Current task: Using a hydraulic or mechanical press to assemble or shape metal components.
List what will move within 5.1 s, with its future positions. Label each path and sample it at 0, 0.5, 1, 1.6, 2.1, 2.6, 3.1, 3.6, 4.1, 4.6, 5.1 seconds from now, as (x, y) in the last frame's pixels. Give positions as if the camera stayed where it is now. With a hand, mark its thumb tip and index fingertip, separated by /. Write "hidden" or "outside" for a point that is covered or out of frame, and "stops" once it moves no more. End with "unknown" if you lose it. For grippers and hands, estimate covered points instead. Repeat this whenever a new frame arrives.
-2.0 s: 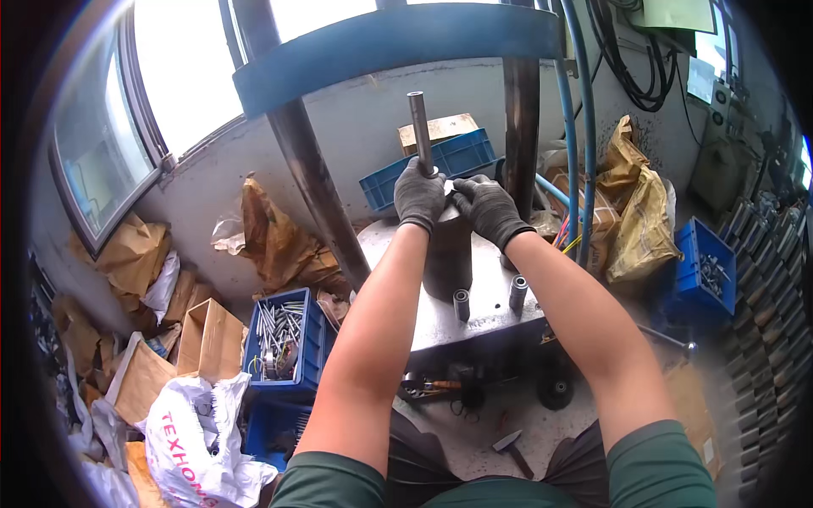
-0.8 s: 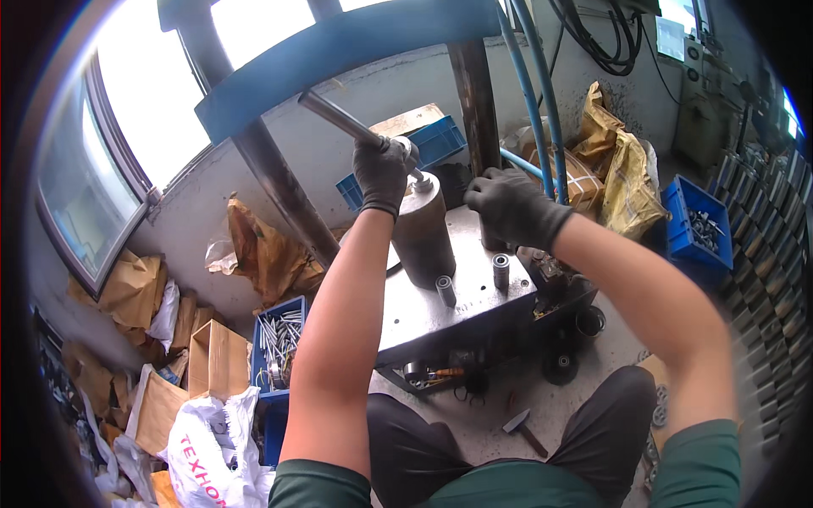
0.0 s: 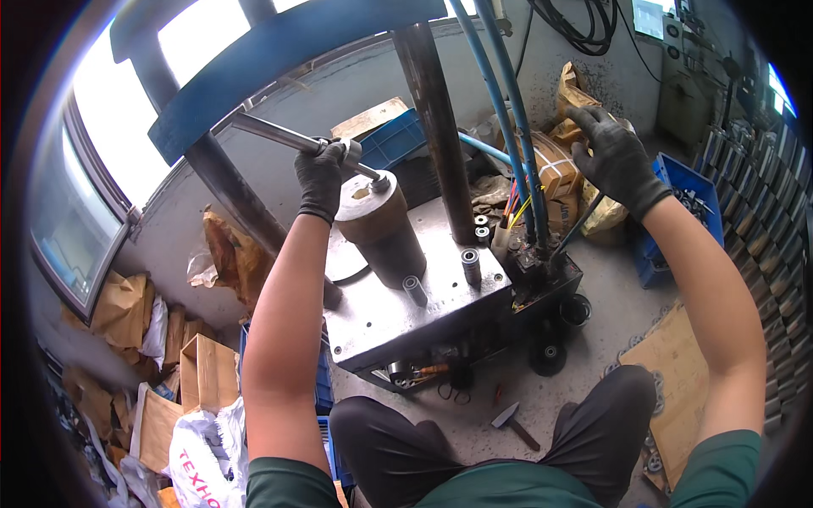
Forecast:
steel sleeve tube: (277, 133) (294, 106) (341, 78) (343, 87) (337, 91) (340, 79) (335, 81) (338, 82) (339, 88) (342, 92) (348, 94)
steel shaft with fitted gear: (352, 157) (360, 152) (370, 146) stops
blue press lever with ball knob: (582, 218) (580, 213) (583, 221) (593, 274) (581, 278) (587, 279) (592, 292) (597, 301) (595, 296) (596, 299) (589, 234)
left hand: (341, 144)/(338, 143) (347, 133)/(346, 132) (375, 121)/(367, 116) (371, 122)/(364, 118) (369, 126)/(359, 120) (370, 120)/(363, 118) (368, 120)/(359, 119) (368, 121)/(361, 118) stops
right hand: (583, 144)/(574, 119) (574, 135)/(580, 132) (590, 149)/(587, 140) (635, 277)/(620, 261) (626, 301)/(610, 291) (631, 307)/(620, 299) (635, 334)/(625, 327) (630, 363)/(628, 356) (630, 352)/(625, 342) (632, 349)/(625, 339) (610, 148)/(604, 131)

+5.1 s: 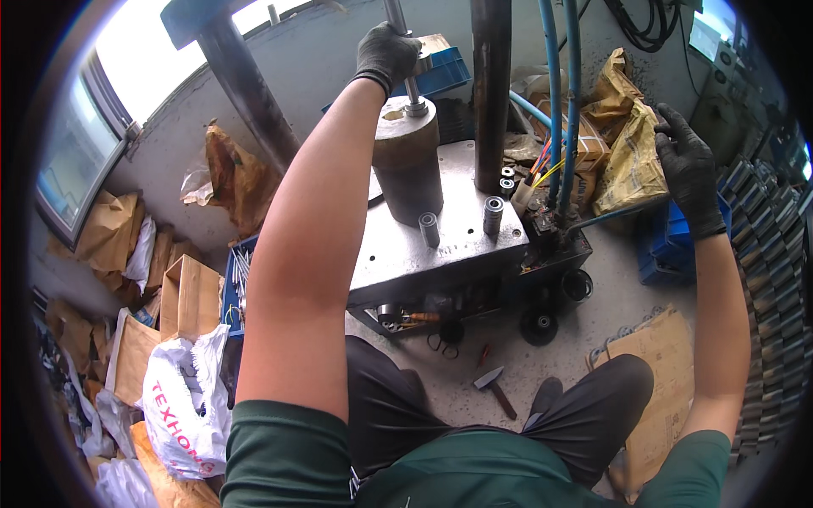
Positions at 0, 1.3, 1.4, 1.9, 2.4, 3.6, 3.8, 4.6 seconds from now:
steel sleeve tube: (395, 15) (385, 4) (388, 3) (383, 9) (386, 11) (388, 10) (366, 8) (381, 243)
steel shaft with fitted gear: (410, 74) (406, 72) (408, 71) (403, 72) (407, 71) (410, 72) (401, 76) (431, 279)
blue press lever with ball knob: (619, 212) (609, 271) (613, 277) (608, 272) (614, 278) (626, 195) (617, 190) (627, 254)
left hand: (415, 43)/(408, 43) (410, 45)/(403, 42) (411, 44)/(404, 42) (410, 45)/(402, 43) (406, 45)/(400, 44) (408, 46)/(400, 43) (400, 49)/(390, 50) (408, 249)/(427, 245)
right hand: (661, 136)/(658, 119) (636, 329)/(633, 319) (637, 336)/(633, 325) (637, 331)/(634, 321) (637, 338)/(632, 328) (648, 111)/(646, 105) (639, 106)/(639, 100) (659, 267)/(669, 250)

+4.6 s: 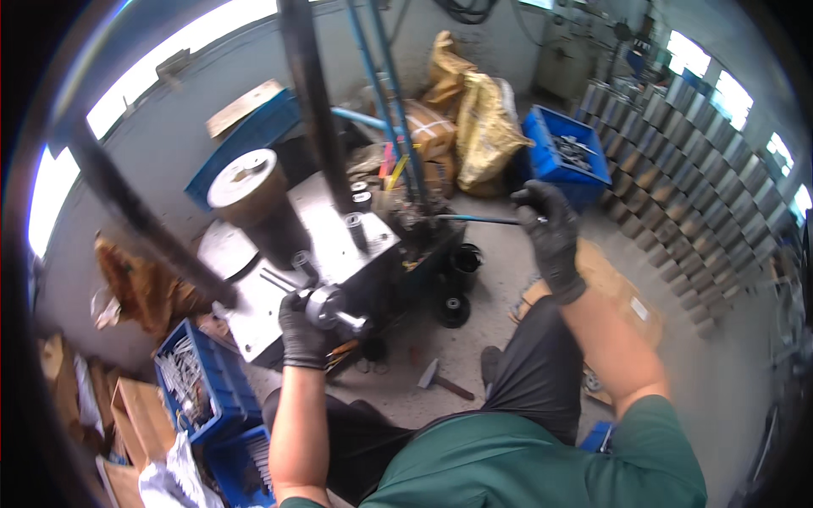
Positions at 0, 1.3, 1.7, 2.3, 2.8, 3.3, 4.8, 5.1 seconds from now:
steel shaft with fitted gear: (330, 309) (546, 284) (673, 345) (649, 462) (632, 454) (637, 444) (639, 446) hidden
left hand: (299, 290)/(314, 280) (381, 311)/(399, 308) (410, 313)/(425, 309) (429, 327)/(438, 328) (414, 326)/(424, 327) (414, 323)/(419, 325) (411, 324)/(421, 320) (419, 325)/(428, 318)
right hand: (523, 208)/(527, 190) (541, 280)/(545, 270) (678, 339)/(684, 331) (656, 446)/(653, 443) (633, 432)/(640, 427) (634, 435)/(643, 430) (644, 438)/(638, 454) (644, 439)/(637, 453)

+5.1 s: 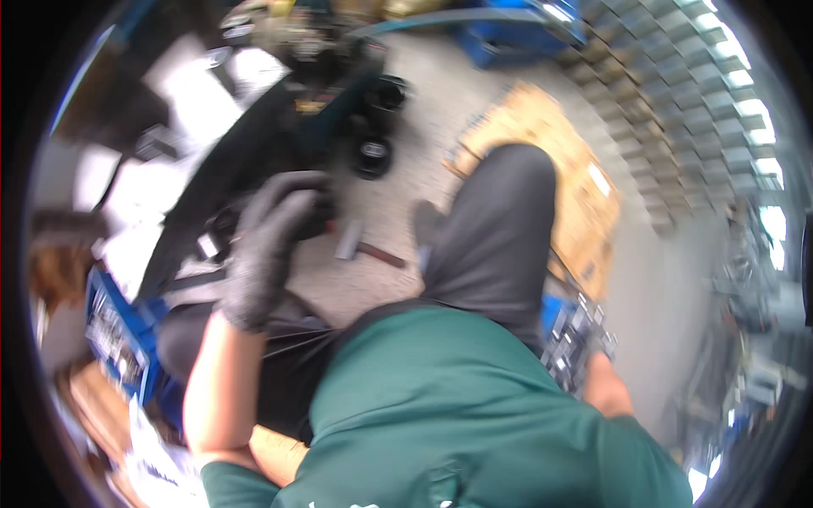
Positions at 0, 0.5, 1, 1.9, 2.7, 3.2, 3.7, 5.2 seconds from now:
steel shaft: hidden hidden hidden hidden hidden hidden (288, 375) (192, 98)
left hand: (312, 190)/(329, 176) (116, 298)/(121, 270) (331, 396)/(333, 396) (398, 364)/(400, 360) (374, 383)/(373, 381) (376, 356)/(372, 355) (283, 371)/(288, 369) (212, 112)/(203, 107)
right hand: (594, 328)/(585, 340) (562, 140)/(563, 136) (425, 113)/(425, 112) (450, 91)/(448, 91) (451, 97)/(449, 99) (460, 93)/(458, 93) (434, 99)/(433, 98) (238, 66)/(229, 50)

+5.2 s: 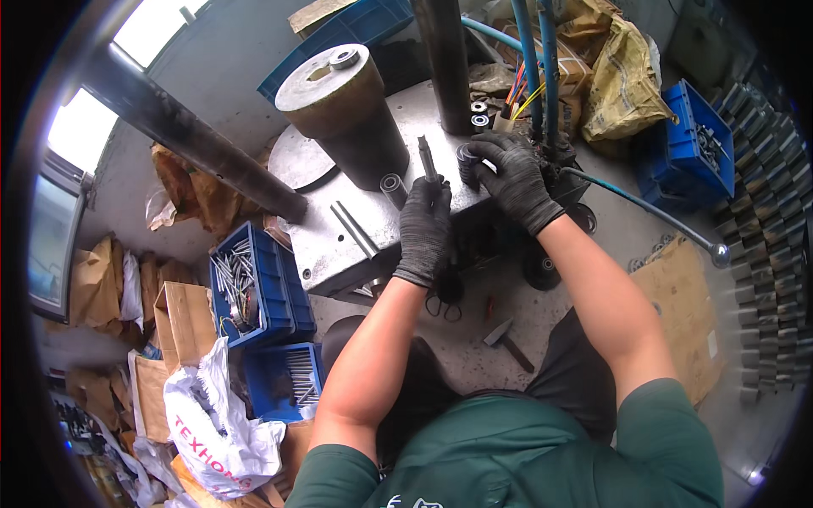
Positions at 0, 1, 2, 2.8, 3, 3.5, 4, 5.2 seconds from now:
steel shaft: (429, 168) (513, 199) (658, 346) (665, 349) (667, 352) (661, 337) (677, 328) (615, 242)
small ball bearing: (467, 152) hidden hidden hidden hidden hidden hidden (619, 248)
cluster of three spoked gears: hidden hidden (642, 314) (642, 314) (642, 314) (641, 311) hidden (589, 285)
left hand: (445, 191)/(436, 180) (483, 244)/(481, 229) (462, 229)/(457, 200) (453, 231)/(456, 200) (453, 229)/(455, 199) (454, 235)/(455, 205) (475, 262)/(471, 232) (358, 239)/(346, 233)
right hand: (477, 162)/(472, 144) (493, 207)/(478, 201) (667, 330)/(660, 335) (681, 348)/(672, 348) (682, 345)/(673, 347) (660, 325)/(656, 327) (659, 326)/(662, 322) (622, 264)/(618, 251)

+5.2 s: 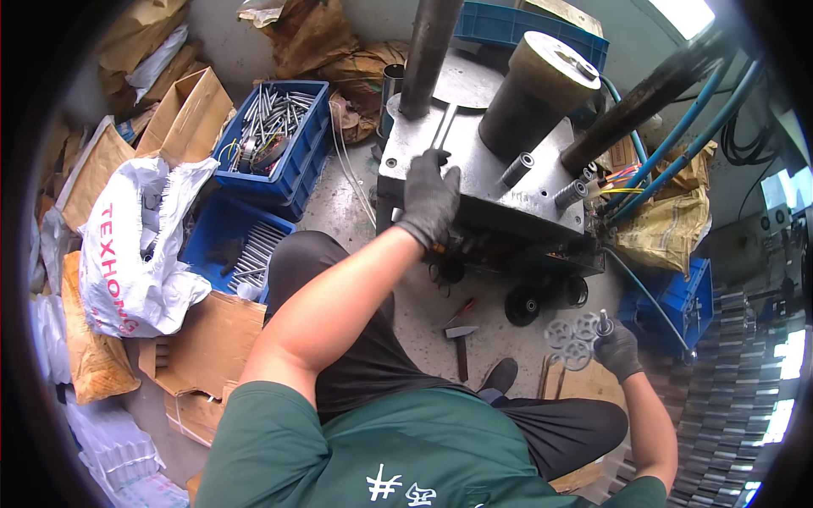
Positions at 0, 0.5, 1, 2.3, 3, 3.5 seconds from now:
steel shaft: (605, 323) (567, 243) (496, 207) (459, 260) (567, 287) (447, 164)
small ball bearing: (605, 329) (564, 244) (496, 207) (473, 260) (562, 289) (443, 163)
cluster of three spoked gears: (572, 339) (456, 215) (414, 187) (411, 187) (423, 192) (423, 192)
single spoked gear: hidden (500, 247) (454, 222) (414, 262) (526, 310) (495, 222)
left hand: (457, 174)/(446, 162) (449, 215)/(460, 218) (407, 188)/(411, 184) (407, 180)/(411, 184) (512, 318)/(518, 277) (545, 222)/(535, 215)
right hand: (600, 341)/(603, 331) (496, 239)/(506, 218) (449, 213)/(462, 199) (427, 254)/(419, 252) (528, 299)/(541, 277) (562, 288)/(572, 253)

